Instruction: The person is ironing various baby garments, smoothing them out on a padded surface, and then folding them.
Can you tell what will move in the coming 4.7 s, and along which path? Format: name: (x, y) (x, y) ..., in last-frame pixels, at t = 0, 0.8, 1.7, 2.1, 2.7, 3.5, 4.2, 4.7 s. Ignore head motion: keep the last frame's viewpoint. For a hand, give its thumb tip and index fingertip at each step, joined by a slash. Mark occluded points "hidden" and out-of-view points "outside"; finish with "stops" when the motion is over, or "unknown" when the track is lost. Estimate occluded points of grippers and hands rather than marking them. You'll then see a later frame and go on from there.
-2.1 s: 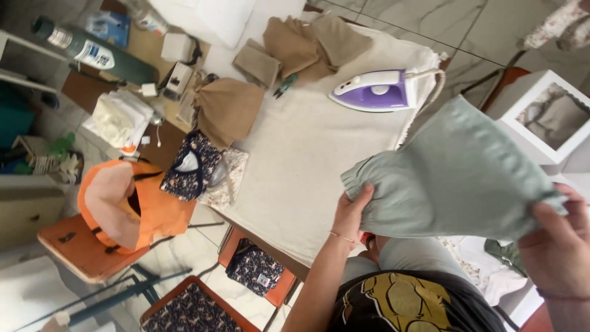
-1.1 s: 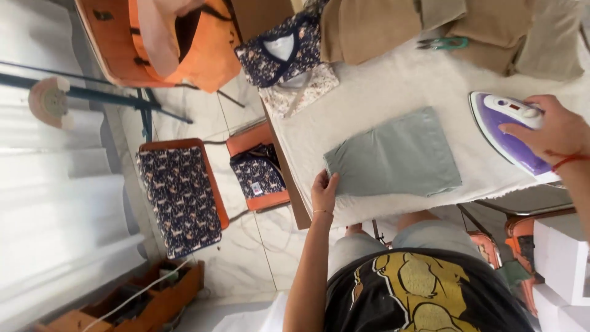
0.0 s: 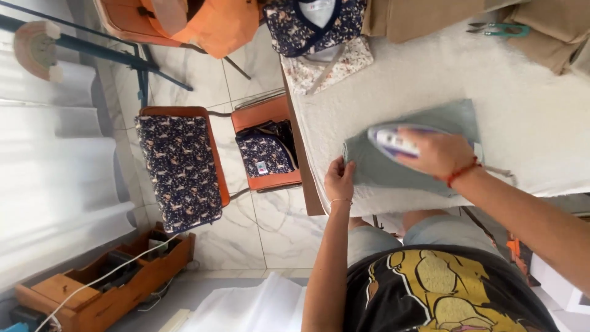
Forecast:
sage green baby pants: (410, 148) (408, 153) (409, 149) (480, 136) (498, 141) (498, 141) outside outside
purple and white iron: (415, 148) (456, 138) (456, 141) (586, 152) (429, 142) (524, 147) outside outside
left hand: (352, 163)/(343, 159) (355, 160)/(347, 157) (353, 155)/(345, 155) (510, 176)/(486, 157) (378, 184)/(375, 179) (413, 169)/(405, 158) outside (464, 284)/(464, 271)
right hand: (395, 157)/(397, 132) (452, 124)/(479, 111) (454, 132)/(479, 115) outside (427, 131)/(440, 109) (545, 125)/(562, 105) (575, 245)/outside outside

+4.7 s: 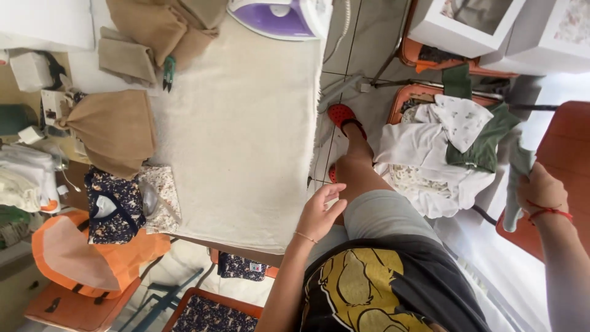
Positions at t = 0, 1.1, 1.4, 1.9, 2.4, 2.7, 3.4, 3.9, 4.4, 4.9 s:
sage green baby pants: (518, 180) (557, 30) (557, 30) (557, 30) hidden hidden hidden hidden hidden hidden
dark green baby pants: (481, 143) (481, 143) (496, 136) (499, 121) (381, 178) (182, 253) outside (8, 232) (218, 173) (233, 174)
white printed bandana bib: (461, 120) (461, 120) (461, 120) (456, 120) (401, 109) (282, 133) (230, 61) (206, 28) stops
left hand: (345, 201)/(345, 187) (350, 205)/(346, 193) (348, 205)/(348, 194) (349, 209)/(347, 197) (385, 197)/(363, 165) (251, 226)/(246, 234) (29, 222)/(48, 215) (55, 220)/(79, 216) (235, 224)/(236, 227) (258, 225)/(237, 232)
right hand: (527, 181)/(528, 183) (488, 136)/(489, 131) (451, 164)/(444, 157) (472, 149)/(467, 147) (410, 162)/(402, 148) (249, 126)/(249, 117) (229, 113)/(226, 100) (166, 35)/(141, 4) (237, 74)/(234, 66) (269, 101)/(271, 92)

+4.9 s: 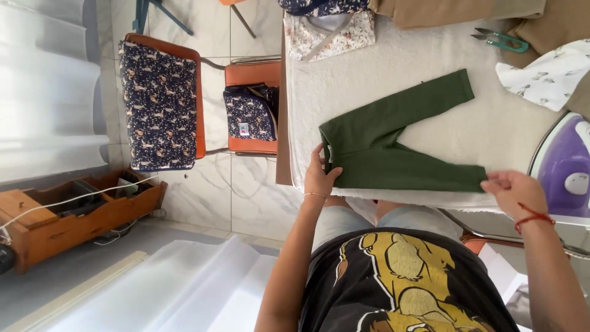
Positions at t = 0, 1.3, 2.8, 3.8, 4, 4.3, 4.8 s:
purple and white iron: (567, 171) (572, 176) (426, 185) (525, 174) (515, 160) stops
dark green baby pants: (392, 140) (395, 145) (386, 136) (389, 143) (423, 158) (413, 216) (372, 143)
left hand: (336, 170)/(321, 144) (466, 228)/(500, 225) (330, 165)/(322, 163) (339, 137)/(331, 147) (384, 175)/(395, 166) (343, 209)/(369, 203) (376, 153)/(372, 136)
right hand: (480, 181)/(486, 177) outside (414, 193)/(412, 167) (518, 173)/(546, 150) (442, 167)/(466, 112) (456, 215)/(454, 207) (448, 179)/(460, 169)

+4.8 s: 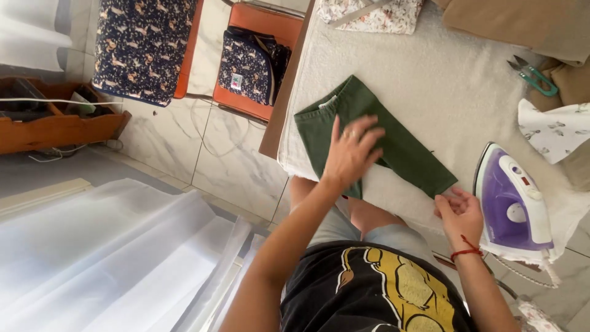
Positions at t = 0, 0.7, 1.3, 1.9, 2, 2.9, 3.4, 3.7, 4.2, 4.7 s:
purple and white iron: (513, 201) (513, 201) (513, 201) (520, 195) (520, 197) (432, 180) (371, 130) (388, 161) (401, 152) (411, 165)
dark green baby pants: (373, 138) (369, 139) (363, 137) (369, 141) (367, 140) (351, 131) (347, 140) (350, 137) (353, 138) (355, 137)
left hand: (379, 150)/(382, 131) (353, 170)/(382, 141) (434, 169)/(434, 153) (312, 119)/(310, 113) (307, 119)/(310, 109) (321, 150)/(321, 151) (322, 111)/(305, 111) stops
right hand: (438, 197)/(452, 191) (438, 188)/(450, 180) (436, 205)/(462, 185) (514, 192)/(551, 193) (523, 195)/(573, 191) (434, 200)/(434, 171) (366, 132)/(378, 105) (386, 173)/(389, 146) (398, 157)/(409, 131) (403, 177)/(410, 148)

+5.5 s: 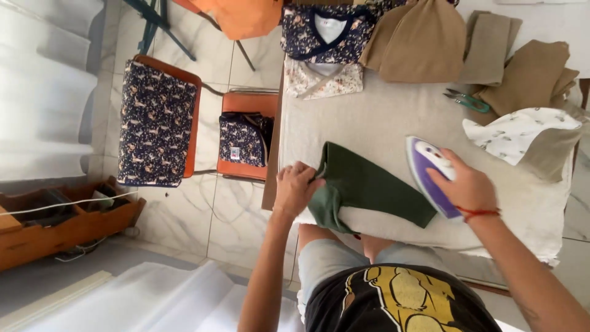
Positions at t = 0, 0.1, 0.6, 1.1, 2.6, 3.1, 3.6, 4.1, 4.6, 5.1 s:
purple and white iron: (436, 175) (459, 177) (480, 185) stops
dark green baby pants: (360, 186) (368, 191) (443, 197) (499, 152) (495, 122) (472, 157) (488, 243) (525, 250) (558, 243) (589, 141)
left hand: (324, 180)/(309, 179) (336, 195)/(321, 197) (479, 221)/(475, 198) (523, 184)/(515, 170) (551, 136)/(504, 118) (572, 219)/(493, 194) (519, 262)/(514, 258) (579, 280)/outside (548, 264)/(520, 252) (466, 230)/(467, 220)
right hand: (430, 169)/(441, 153) (455, 174)/(463, 155) (444, 234)/(455, 177) (532, 200)/(578, 133) (589, 159)/outside (532, 217)/(577, 219) (569, 242)/(535, 235) (582, 263)/(585, 283) outside (587, 178)/(577, 150)

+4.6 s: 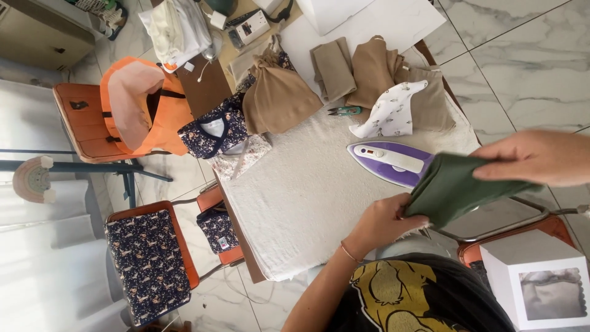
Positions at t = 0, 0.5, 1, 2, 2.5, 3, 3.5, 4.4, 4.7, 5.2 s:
purple and white iron: (392, 163) (392, 163) (392, 163) (392, 163) (392, 163) (392, 163) (392, 163) (393, 172) (393, 178) (355, 244)
dark green baby pants: (456, 187) (454, 83) (438, 112) stops
white baby bodysuit: hidden hidden (431, 327) outside outside outside (203, 298) (265, 223) (276, 216) (264, 215)
left hand: (426, 221)/(408, 221) (364, 225)/(365, 216) (356, 278)/(360, 263) outside/(373, 331) outside outside/(335, 315) (144, 254)/(159, 241) (275, 203)/(262, 183) (269, 203)/(259, 192) (325, 169)/(323, 157)
right hand: (478, 174)/(464, 177) (457, 118)/(437, 102) (502, 227)/(495, 217) outside outside (393, 311)/(386, 296) (366, 237)/(353, 234) (383, 170)/(392, 147) (385, 180)/(391, 164) (341, 250)/(352, 228)

